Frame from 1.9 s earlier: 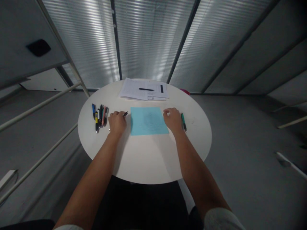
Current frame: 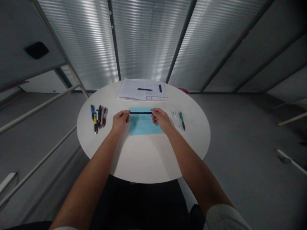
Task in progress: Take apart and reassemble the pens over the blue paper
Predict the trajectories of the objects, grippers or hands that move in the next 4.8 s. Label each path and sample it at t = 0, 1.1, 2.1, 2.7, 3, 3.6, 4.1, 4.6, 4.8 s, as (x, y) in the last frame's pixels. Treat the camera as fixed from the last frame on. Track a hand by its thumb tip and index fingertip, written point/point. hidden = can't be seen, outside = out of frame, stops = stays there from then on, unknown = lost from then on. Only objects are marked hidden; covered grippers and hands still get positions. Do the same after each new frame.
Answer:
black pen barrel: (141, 113) (141, 114) (141, 113) (143, 113) (144, 114) (143, 114) (144, 116) (146, 117) (147, 116)
left hand: (130, 112)/(130, 113) (131, 112)/(131, 111) (131, 112)/(132, 112) (131, 112)/(132, 116) (133, 112)/(133, 114) (133, 112)/(133, 113) (133, 113)/(133, 113) (135, 116)/(135, 115) (135, 116)/(135, 115)
right hand: (152, 112)/(151, 111) (151, 111)/(152, 113) (151, 112)/(151, 112) (149, 114)/(152, 112) (150, 113)/(152, 110) (149, 113)/(150, 112) (147, 116)/(148, 117) (150, 118)/(151, 115) (150, 118)/(151, 115)

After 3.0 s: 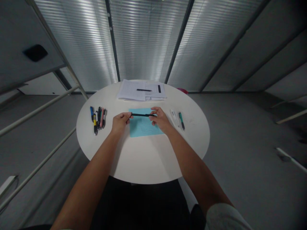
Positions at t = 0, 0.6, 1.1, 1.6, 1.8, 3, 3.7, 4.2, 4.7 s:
black pen barrel: (143, 115) (142, 115) (143, 117) (145, 117) (146, 117) (160, 108) (151, 115) stops
thin ink refill: hidden hidden hidden hidden hidden (134, 115) (142, 117) (150, 116) (150, 116)
left hand: (132, 113)/(132, 115) (132, 113)/(132, 114) (132, 114)/(132, 114) (135, 117)/(134, 115) (134, 117)/(134, 115) (129, 114)/(128, 114) (135, 116)/(134, 116) (137, 121)/(138, 119) (137, 122)/(137, 116)
right hand: (149, 114)/(151, 111) (149, 113)/(150, 113) (147, 116)/(147, 118) (149, 118)/(150, 115) (149, 118)/(150, 115) (161, 107)/(163, 105) (147, 121)/(146, 120) (152, 119)/(152, 117) (158, 115)/(156, 114)

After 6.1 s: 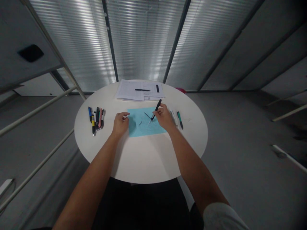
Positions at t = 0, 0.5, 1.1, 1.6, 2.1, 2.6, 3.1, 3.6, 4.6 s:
black pen barrel: (156, 109) (150, 120) (150, 116) (146, 118) (145, 119) (144, 118) (153, 112) (153, 117) (146, 117)
thin ink refill: (149, 116) (149, 116) (149, 116) (149, 116) (149, 116) (149, 116) (149, 116) (148, 117) (130, 112)
left hand: (128, 119)/(130, 115) (127, 119)/(130, 115) (129, 118)/(131, 114) (141, 123)/(140, 122) (135, 116)/(133, 116) (137, 120)/(136, 113) (127, 118)/(126, 110) (126, 118)/(127, 114) (134, 115)/(132, 116)
right hand: (155, 112)/(156, 107) (148, 123)/(149, 123) (145, 119)/(146, 118) (139, 121)/(144, 120) (142, 120)/(139, 118) (142, 119)/(139, 118) (149, 115)/(149, 113) (152, 119)/(154, 119) (142, 119)/(140, 117)

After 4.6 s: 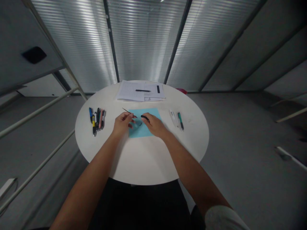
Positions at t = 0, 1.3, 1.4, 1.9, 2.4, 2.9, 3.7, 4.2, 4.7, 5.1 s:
black pen barrel: (146, 118) (145, 119) (146, 116) (153, 112) (146, 122) stops
thin ink refill: (130, 113) (134, 115) (140, 110) hidden hidden hidden hidden hidden hidden hidden
small pen spring: (141, 125) (141, 125) (141, 125) (141, 125) (141, 125) (138, 121) (135, 117) (137, 118) (138, 119) (139, 118)
left hand: (134, 115)/(133, 117) (136, 118)/(137, 119) (136, 120)/(137, 118) (123, 120)/(124, 115) (129, 123)/(130, 122) (136, 123)/(137, 120) (134, 117)/(131, 116) (135, 118)/(133, 117) (138, 120)/(135, 119) (138, 121)/(137, 120)
right hand: (142, 119)/(141, 118) (142, 120)/(139, 117) (144, 116)/(142, 115) (150, 112)/(149, 111) (144, 123)/(141, 121) (141, 122)/(140, 121) (143, 120)/(138, 116) (142, 121)/(138, 116) (141, 122)/(138, 117) (141, 122)/(140, 118)

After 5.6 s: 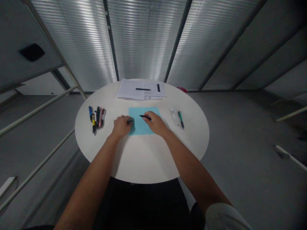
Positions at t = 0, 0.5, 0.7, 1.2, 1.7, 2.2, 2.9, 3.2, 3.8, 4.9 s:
silver pen tip: (131, 121) (137, 118) (137, 119) hidden hidden hidden hidden (135, 120) (134, 117) (131, 115)
left hand: (132, 124)/(133, 120) (137, 120)/(136, 118) (138, 121)/(137, 119) (139, 122)/(138, 122) (138, 121)/(138, 119) (138, 122)/(139, 121) (138, 122)/(138, 120) (137, 122)/(138, 119) (135, 119)/(135, 115) (132, 115)/(131, 114)
right hand: (144, 118)/(143, 117) (142, 120)/(142, 119) (142, 121)/(141, 120) (144, 121)/(140, 120) (143, 120)/(139, 118) (143, 122)/(139, 120) (145, 121)/(143, 121) (146, 123)/(144, 120) (146, 121)/(146, 122) (148, 114)/(148, 113)

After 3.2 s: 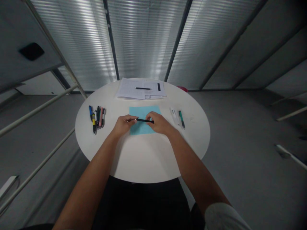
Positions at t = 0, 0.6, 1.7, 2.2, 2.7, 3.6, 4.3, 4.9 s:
black pen barrel: (146, 121) (144, 120) (142, 115) (151, 114) (164, 112) (145, 117) (161, 113) (162, 110)
silver pen tip: (136, 119) (134, 116) (131, 114) (139, 119) (153, 122) (139, 127) (158, 125) hidden
left hand: (138, 121)/(138, 118) (135, 119)/(135, 115) (132, 115)/(131, 113) (140, 121)/(139, 119) (132, 123)/(135, 121) stops
right hand: (146, 123)/(145, 120) (147, 121)/(146, 121) (149, 114)/(149, 113) (166, 101)/(155, 109) (175, 100)/(171, 106) (142, 119)/(142, 120) (162, 106)/(159, 110) (163, 113)/(161, 103)

